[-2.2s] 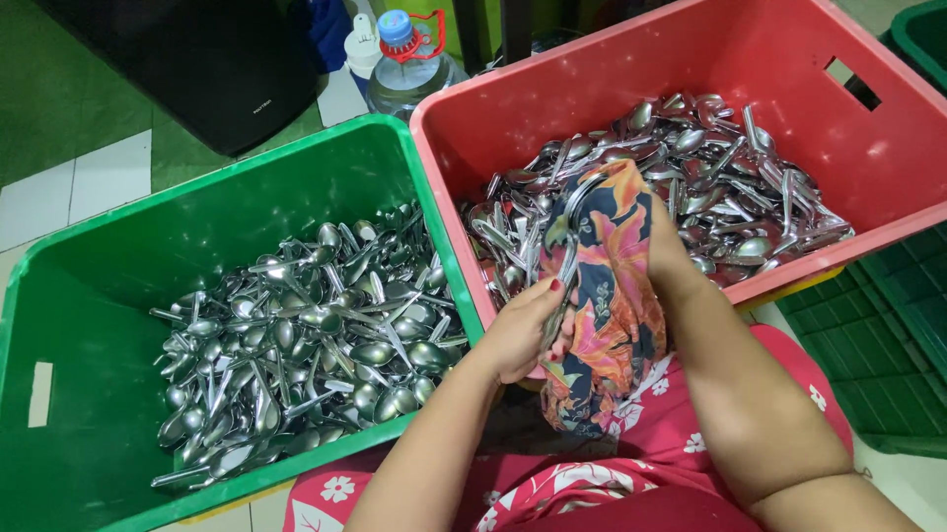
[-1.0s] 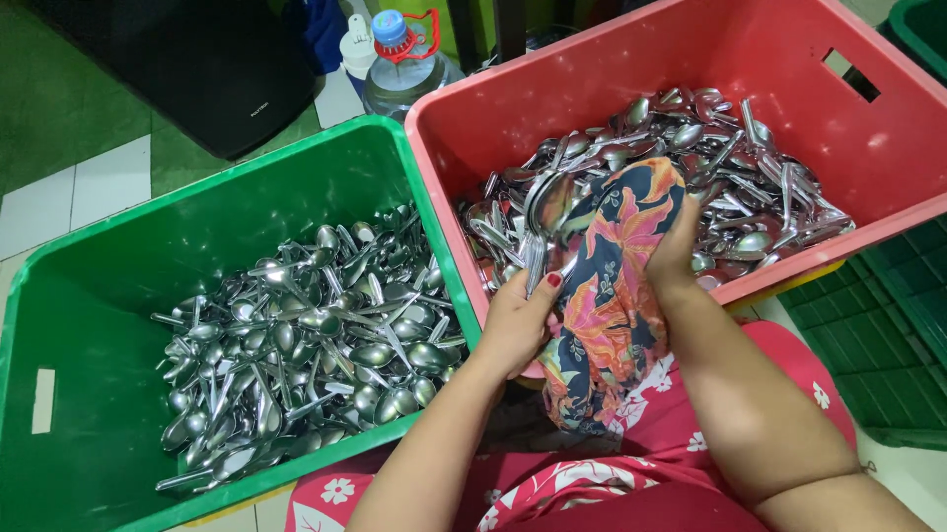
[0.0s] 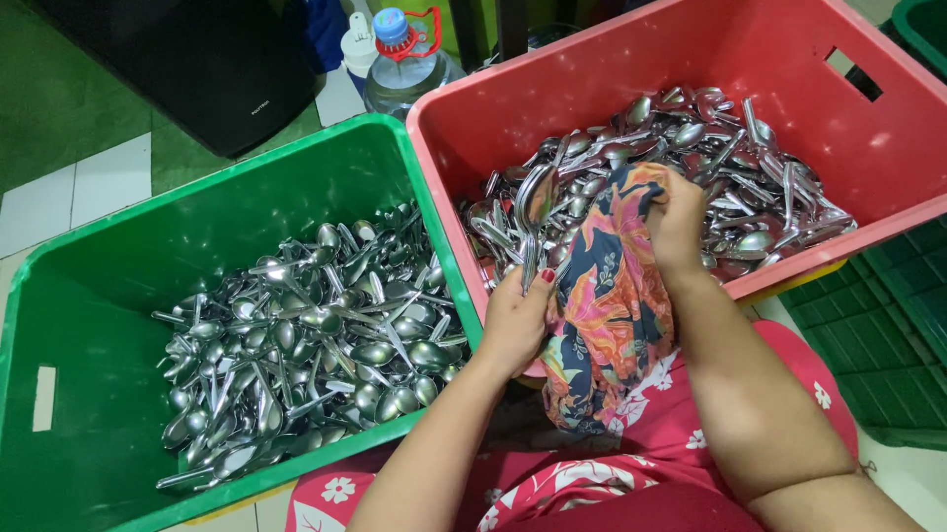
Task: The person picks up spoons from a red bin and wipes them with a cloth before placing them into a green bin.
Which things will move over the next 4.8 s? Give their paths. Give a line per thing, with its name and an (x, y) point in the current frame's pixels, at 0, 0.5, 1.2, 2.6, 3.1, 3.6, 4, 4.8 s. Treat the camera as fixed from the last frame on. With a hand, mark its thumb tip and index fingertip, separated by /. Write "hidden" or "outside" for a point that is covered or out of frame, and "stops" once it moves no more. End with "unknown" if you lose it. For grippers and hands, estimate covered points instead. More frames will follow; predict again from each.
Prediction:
floral cloth: (610, 299) (604, 305) (603, 305) (605, 298) (603, 298) (599, 298) (609, 301) (595, 314)
metal spoon: hidden (611, 200) (630, 174) hidden hidden hidden hidden hidden
right hand: (638, 186)/(623, 185) (639, 224)/(631, 228) (607, 208)/(584, 208) (627, 177)/(611, 168) (598, 225)/(604, 214) (623, 226)/(613, 204) (626, 182)/(623, 203) (592, 246)/(594, 238)

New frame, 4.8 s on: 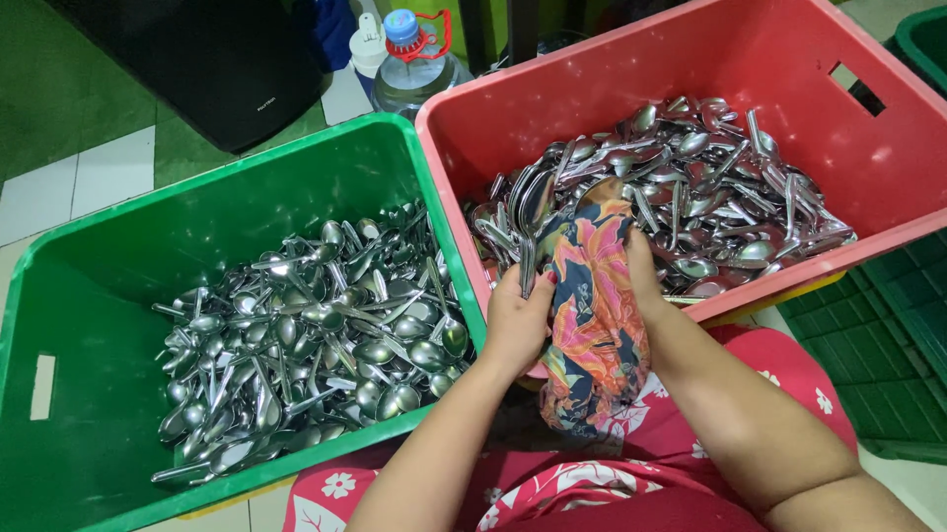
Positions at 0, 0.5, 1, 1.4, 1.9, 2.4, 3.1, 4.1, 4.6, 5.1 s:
floral cloth: (593, 316) (591, 325) (599, 321) (596, 315) (594, 328) (584, 346) (609, 294) (606, 291) (601, 291) (618, 288)
bunch of metal spoons: (528, 239) (529, 241) (533, 243) (527, 238) (521, 241) (523, 244) (547, 210) stops
metal spoon: (595, 202) (585, 212) (630, 204) (630, 197) (601, 172) (456, 213) hidden hidden hidden hidden
left hand: (545, 273)/(545, 287) (546, 273)/(553, 283) (547, 274)/(551, 288) (545, 271)/(546, 286) (548, 274)/(542, 288) (549, 277)/(562, 292) (546, 238)/(564, 249) (566, 252)/(567, 258) (562, 250)/(563, 268) (567, 250)/(567, 267)
right hand: (591, 249)/(593, 241) (590, 239)/(556, 250) (606, 238)/(575, 241) (598, 245)/(568, 234) (571, 247)/(558, 253) (544, 252)/(523, 265) (632, 177)/(619, 165) (575, 194)/(594, 176) (610, 171)/(614, 140) (646, 154)/(641, 158)

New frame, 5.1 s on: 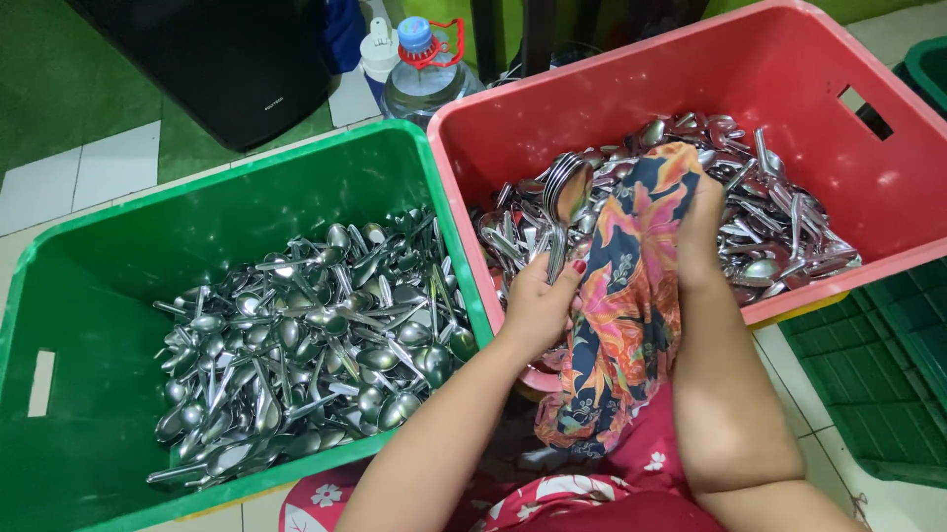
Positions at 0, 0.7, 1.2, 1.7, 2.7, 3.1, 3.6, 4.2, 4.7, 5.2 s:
floral cloth: (627, 301) (604, 316) (618, 306) (623, 306) (596, 340) (630, 297) (615, 309) (621, 304) (634, 300) (626, 303)
bunch of metal spoons: (559, 228) (534, 227) (532, 219) (535, 221) (556, 205) (560, 225) (565, 227) (561, 231) (566, 226) (554, 229)
metal spoon: hidden (605, 192) (649, 158) (655, 158) (497, 177) hidden hidden hidden hidden hidden
left hand: (578, 262)/(577, 279) (549, 262)/(553, 280) (555, 256)/(555, 271) (561, 252)/(556, 271) (560, 260)/(579, 265) (564, 260)/(575, 266) (585, 266)/(584, 275) (579, 264)/(579, 287) (580, 262)/(580, 280) (566, 267)/(565, 283)
right hand: (662, 167)/(657, 171) (630, 191)/(603, 202) (632, 199)/(630, 184) (647, 200)/(621, 188) (564, 240)/(550, 242) (653, 183)/(623, 178) (633, 203)/(645, 166) (673, 184)/(652, 182) (701, 167)/(676, 173) (684, 179)/(627, 180)

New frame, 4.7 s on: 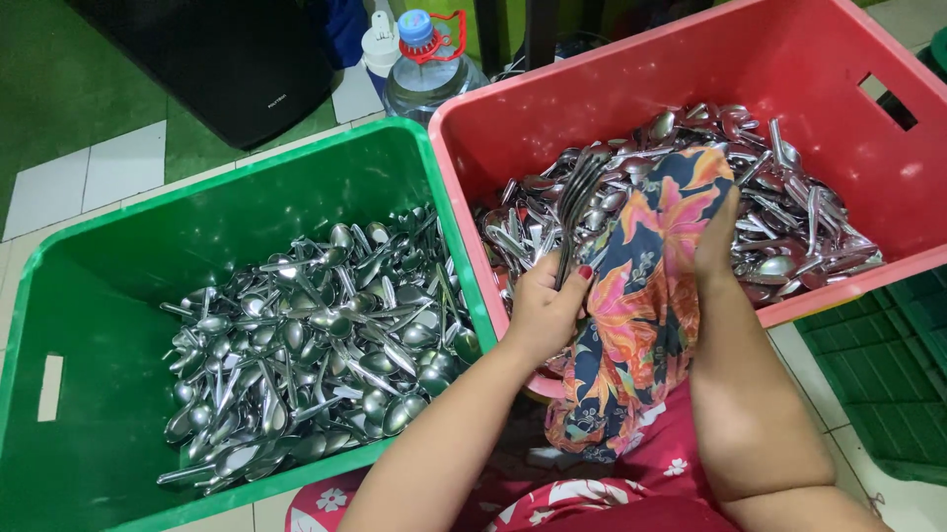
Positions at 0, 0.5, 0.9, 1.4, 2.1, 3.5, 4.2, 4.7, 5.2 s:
floral cloth: (639, 301) (632, 304) (610, 321) (623, 313) (598, 343) (614, 310) (626, 305) (612, 316) (600, 333)
bunch of metal spoons: (568, 228) (556, 231) (536, 233) (526, 227) (537, 217) (558, 232) (559, 231) (542, 229) (532, 227)
metal spoon: hidden hidden (609, 182) (655, 162) (577, 141) hidden hidden hidden hidden
metal spoon: hidden hidden hidden hidden hidden hidden hidden (610, 186) (586, 196)
left hand: (583, 264)/(583, 282) (569, 269)/(568, 286) (553, 262)/(558, 283) (558, 260)/(553, 283) (546, 245)/(560, 276) (568, 267)/(569, 287) (576, 266)/(573, 282) (560, 263)/(558, 281) (550, 256)/(555, 272)
right hand: (707, 165)/(681, 171) (690, 176)/(632, 179) (647, 220)/(614, 217) (645, 194)/(598, 189) (572, 249)/(555, 245) (635, 198)/(627, 210) (669, 186)/(659, 181) (667, 210)/(611, 214) (594, 207)/(566, 227)

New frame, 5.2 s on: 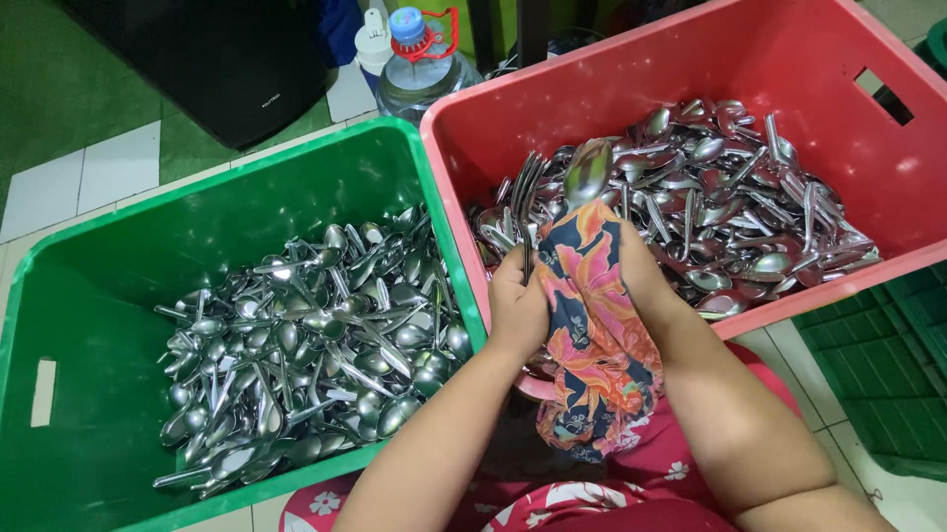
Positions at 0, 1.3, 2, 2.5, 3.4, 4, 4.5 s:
floral cloth: (596, 331) (591, 345) (606, 314) (614, 305) (637, 301) (595, 334) (621, 310)
bunch of metal spoons: (525, 225) (524, 215) (550, 227) (548, 230) (544, 230) (523, 232) (530, 231)
metal spoon: (580, 192) (482, 189) hidden hidden hidden hidden hidden
metal spoon: hidden hidden (606, 179) hidden hidden (583, 190) (664, 154)
left hand: (545, 254)/(550, 271) (529, 262)/(542, 269) (569, 263)/(574, 269) (567, 265)/(564, 286) (568, 267)/(562, 287) (543, 260)/(550, 280) (559, 260)/(550, 284)
right hand: (589, 204)/(561, 224) (557, 267)/(550, 244) (595, 214)/(597, 196) (678, 177)/(653, 185) (706, 178)/(668, 161) (604, 207)/(577, 229) (666, 185)/(621, 183)

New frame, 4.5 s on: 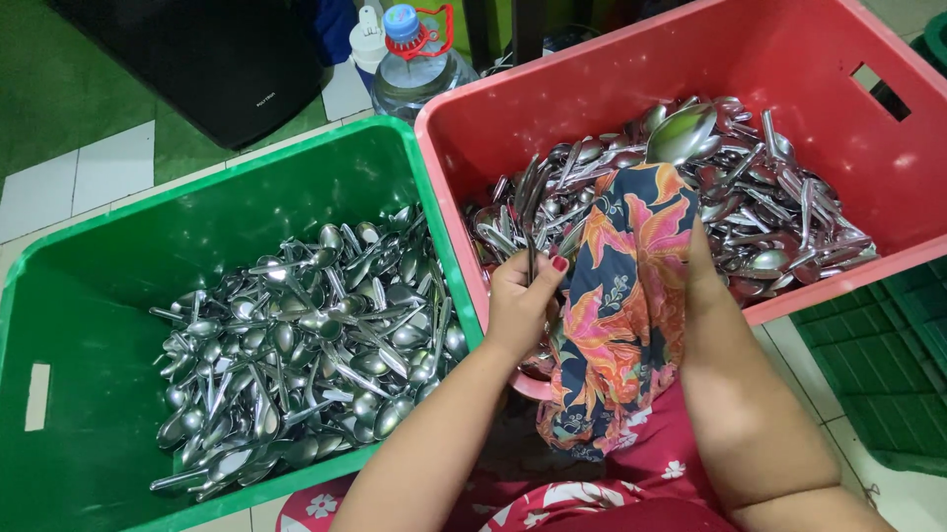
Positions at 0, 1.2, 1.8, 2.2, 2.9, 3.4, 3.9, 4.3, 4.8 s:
floral cloth: (621, 307) (596, 334) (619, 307) (617, 308) (616, 306) (624, 305) (599, 332) (625, 314) (627, 311)
bunch of metal spoons: (530, 229) (532, 223) (547, 231) (564, 235) (556, 234) (544, 227) (528, 231) stops
metal spoon: (664, 151) (552, 134) hidden hidden hidden hidden hidden hidden hidden
metal spoon: hidden hidden (560, 216) hidden hidden hidden (578, 199) (652, 161) (655, 157)
left hand: (559, 258)/(550, 282) (542, 251)/(550, 273) (556, 259)/(568, 274) (575, 262)/(579, 291) (573, 264)/(576, 285) (563, 267)/(568, 287) (541, 262)/(555, 285) (558, 266)/(565, 276) (567, 264)/(565, 278)
right hand: (667, 181)/(622, 180) (574, 243)/(559, 248) (653, 177)/(621, 177) (618, 200)/(616, 207) (610, 204)/(623, 174) (676, 179)/(634, 182) (573, 229)/(565, 239) (673, 182)/(632, 182) (678, 182)/(639, 180)

